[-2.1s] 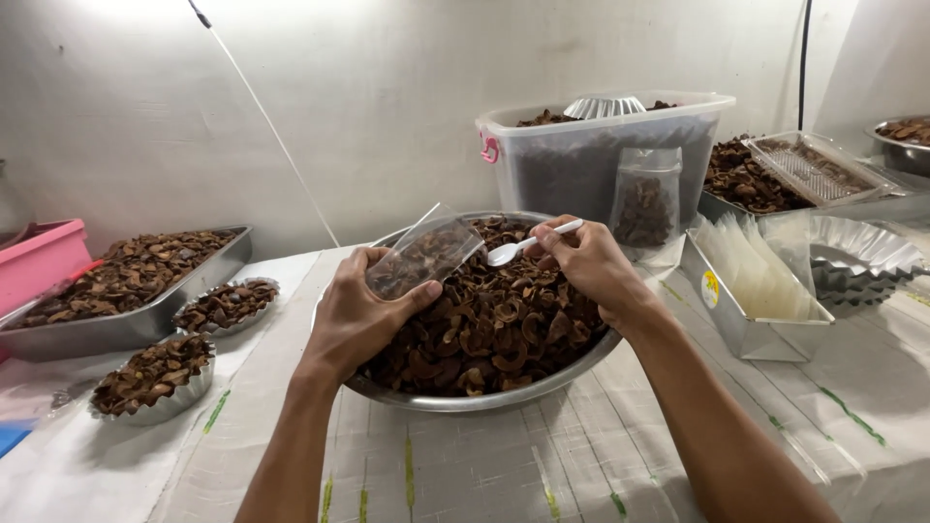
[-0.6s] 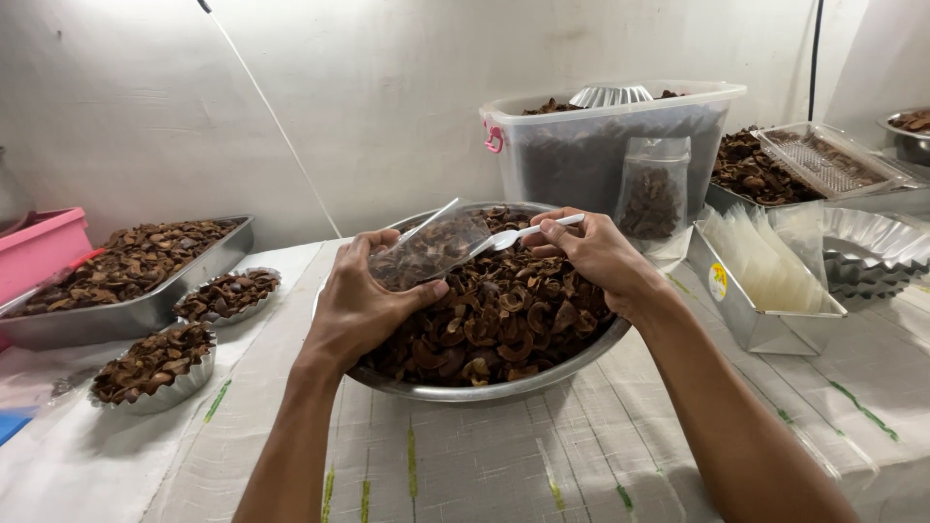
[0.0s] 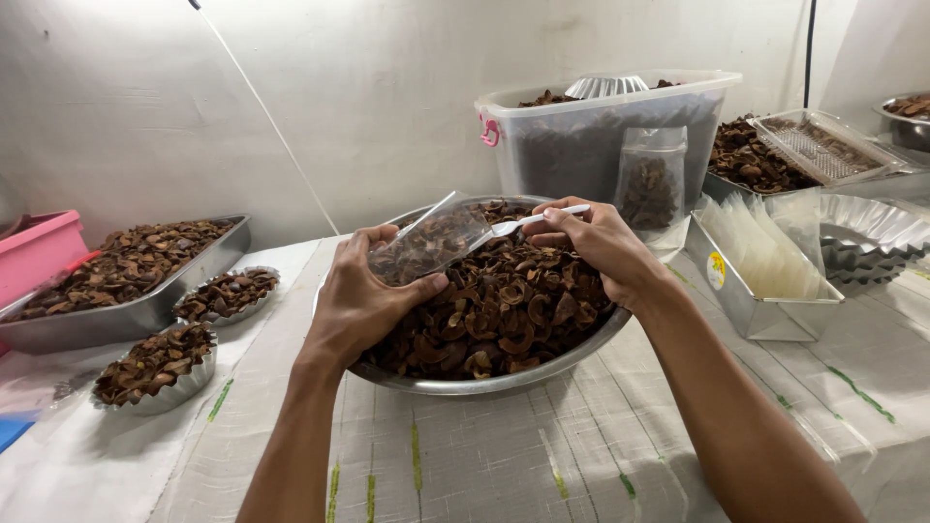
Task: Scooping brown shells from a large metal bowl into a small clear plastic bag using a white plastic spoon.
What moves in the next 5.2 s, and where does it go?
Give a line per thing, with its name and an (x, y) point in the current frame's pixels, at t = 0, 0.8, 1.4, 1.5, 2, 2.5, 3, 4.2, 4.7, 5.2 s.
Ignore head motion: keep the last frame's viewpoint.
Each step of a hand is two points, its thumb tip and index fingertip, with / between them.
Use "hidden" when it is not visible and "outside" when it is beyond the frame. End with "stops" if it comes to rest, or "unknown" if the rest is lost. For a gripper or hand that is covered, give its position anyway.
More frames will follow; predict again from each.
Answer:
white plastic spoon: (532, 219) (536, 194) (563, 216) (550, 224) (544, 221) (529, 228) (526, 229) (532, 199) (538, 218) (530, 227)
left hand: (449, 281)/(398, 233) (440, 264)/(383, 237) (438, 262)/(390, 240) (439, 263)/(391, 241) (442, 267)/(398, 241) (444, 271)/(399, 240) (442, 269)/(400, 240) (440, 265)/(391, 239) stops
right hand: (547, 210)/(534, 212) (548, 192)/(531, 188) (577, 186)/(561, 209) (563, 193)/(551, 218) (554, 196)/(543, 215) (535, 209)/(528, 222) (527, 216)/(519, 226) (549, 195)/(535, 193) (542, 207)/(533, 216) (531, 213)/(524, 219)

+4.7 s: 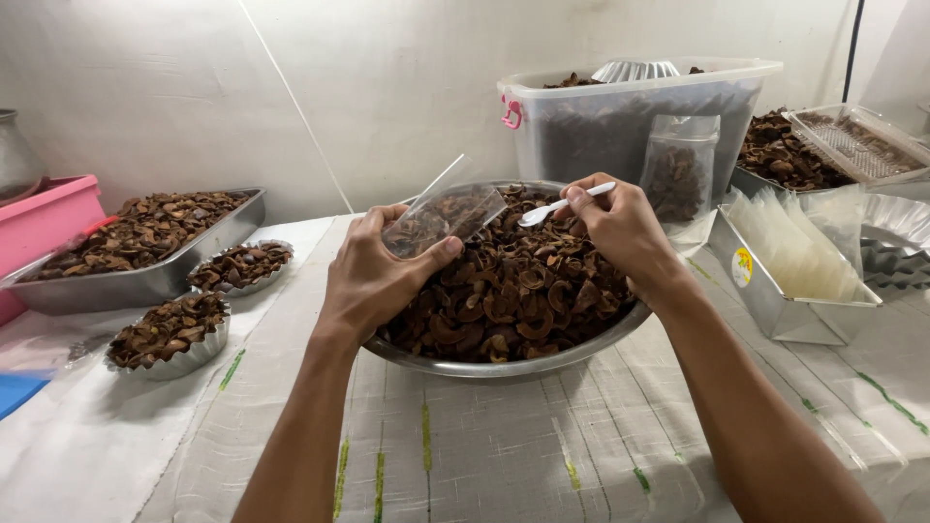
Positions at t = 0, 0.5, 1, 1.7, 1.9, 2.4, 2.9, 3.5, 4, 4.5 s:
white plastic spoon: (562, 203) (553, 212) (553, 208) (569, 181) (572, 176) (546, 191) (565, 179) (562, 192) (535, 204) (530, 205)
left hand: (459, 243)/(409, 218) (459, 244)/(411, 219) (459, 243)/(411, 216) (459, 250)/(405, 213) (456, 248)/(401, 214) (456, 246)/(401, 215) (455, 242)/(404, 217) (457, 245)/(406, 216) (465, 262)/(412, 215) (462, 248)/(411, 217)
right hand: (568, 192)/(557, 201) (556, 197)/(548, 204) (561, 197)/(547, 200) (590, 171)/(570, 175) (592, 168)/(570, 169) (561, 190)/(539, 182) (591, 175)/(564, 172) (585, 181)/(558, 186) (565, 193)/(536, 198) (561, 193)/(530, 194)

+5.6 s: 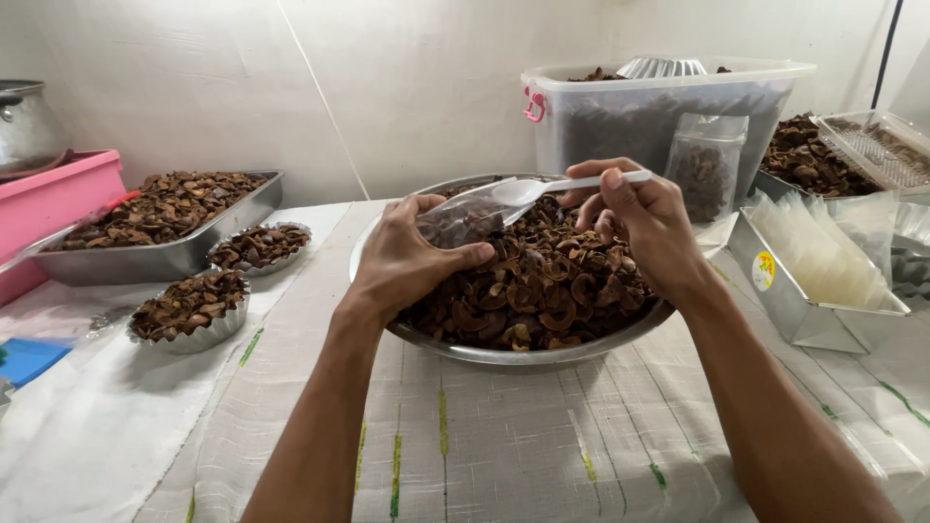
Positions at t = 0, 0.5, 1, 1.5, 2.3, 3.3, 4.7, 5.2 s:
white plastic spoon: (568, 185) (612, 167) (548, 203) (616, 148) (579, 205) (581, 186) (579, 208) (587, 198)
small clear plastic bag: (466, 215) (467, 206) (464, 209) (395, 182) (447, 198) (458, 204) stops
left hand: (495, 255)/(445, 208) (492, 253)/(444, 204) (490, 255)/(442, 206) (435, 186)/(393, 187) (481, 240)/(435, 201) stops
right hand: (614, 166)/(575, 173) (664, 144)/(617, 160) (579, 186)/(549, 189) (669, 144)/(627, 138) (593, 187)/(575, 197) (614, 168)/(588, 176) (597, 182)/(579, 200) (609, 170)/(588, 190)

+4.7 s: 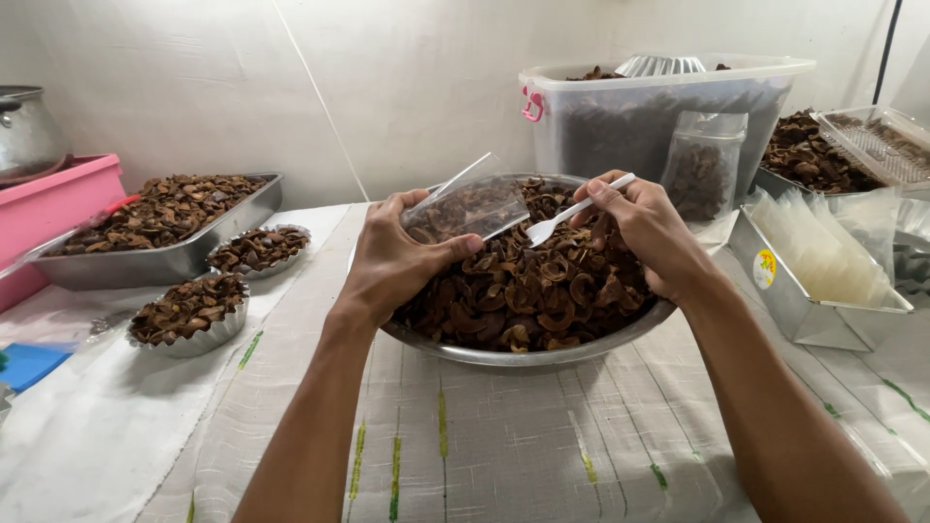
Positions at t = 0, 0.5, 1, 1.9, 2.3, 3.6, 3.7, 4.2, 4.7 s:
white plastic spoon: (578, 208) (586, 197) (597, 182) (610, 180) (586, 206) (609, 172) (607, 170) (561, 183) (618, 161)
small clear plastic bag: (461, 206) (460, 205) (456, 203) (456, 201) (455, 200) (454, 202) (454, 201) (462, 205) (445, 186)
left hand: (483, 242)/(428, 197) (486, 244)/(432, 195) (477, 238)/(421, 195) (479, 234)/(423, 197) (478, 231)/(423, 197) (477, 236)/(418, 194) (476, 238)/(417, 194) (481, 245)/(421, 195) (472, 213)/(426, 194)
right hand: (596, 181)/(578, 199) (608, 169)/(587, 189) (639, 152)/(611, 169) (641, 153)/(615, 171) (603, 170)/(586, 194) (651, 147)/(621, 162) (651, 144)/(622, 160) (596, 173)/(574, 175) (664, 145)/(627, 147)

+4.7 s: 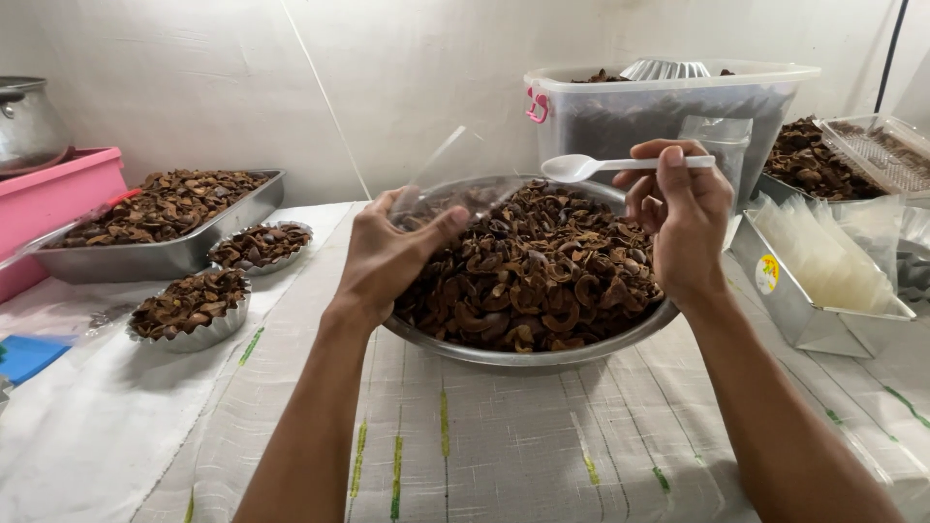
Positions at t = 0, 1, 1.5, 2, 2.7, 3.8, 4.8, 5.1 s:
white plastic spoon: (625, 164) (577, 184) (610, 185) (613, 202) (575, 201) (558, 204) (574, 211) (566, 207)
small clear plastic bag: (450, 186) (458, 204) (447, 196) stops
left hand: (478, 213)/(431, 194) (490, 255)/(437, 191) (472, 238)/(428, 182) stops
right hand: (671, 149)/(633, 151) (622, 170)/(587, 175) (648, 157)/(617, 174) (634, 169)/(612, 197) (602, 173)/(581, 193) (577, 191)/(557, 192) (595, 194)/(574, 200) (587, 194)/(566, 195)

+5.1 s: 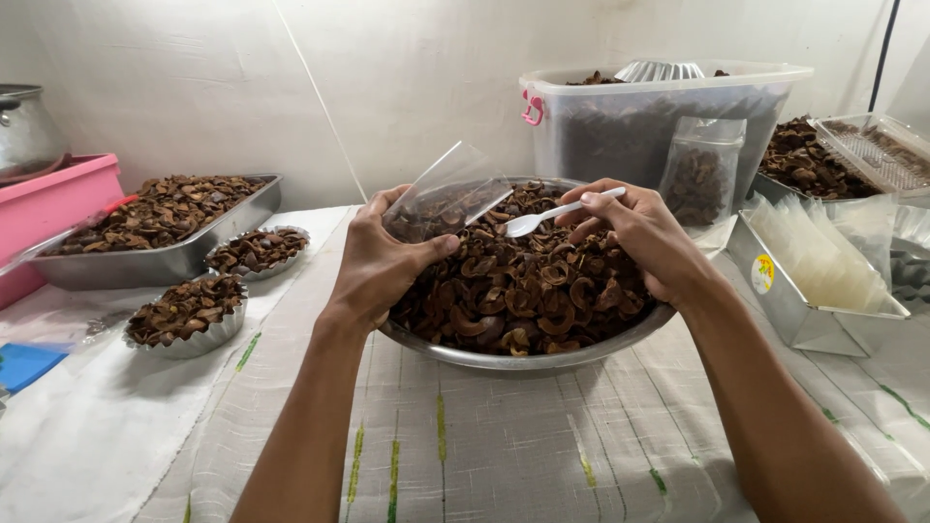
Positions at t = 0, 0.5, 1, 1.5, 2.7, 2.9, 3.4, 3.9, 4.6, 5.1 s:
white plastic spoon: (562, 209) (559, 201) (579, 180) (580, 172) (562, 208) (561, 208) (555, 208) (576, 180) (558, 187) (586, 188)
right hand: (583, 196)/(562, 197) (587, 185)/(564, 188) (609, 170)/(584, 172) (616, 164)/(589, 166) (577, 192)/(563, 196) (576, 192)/(561, 200) (572, 193)/(555, 196) (609, 165)/(585, 171) (585, 183)/(563, 180) (609, 172)/(589, 178)

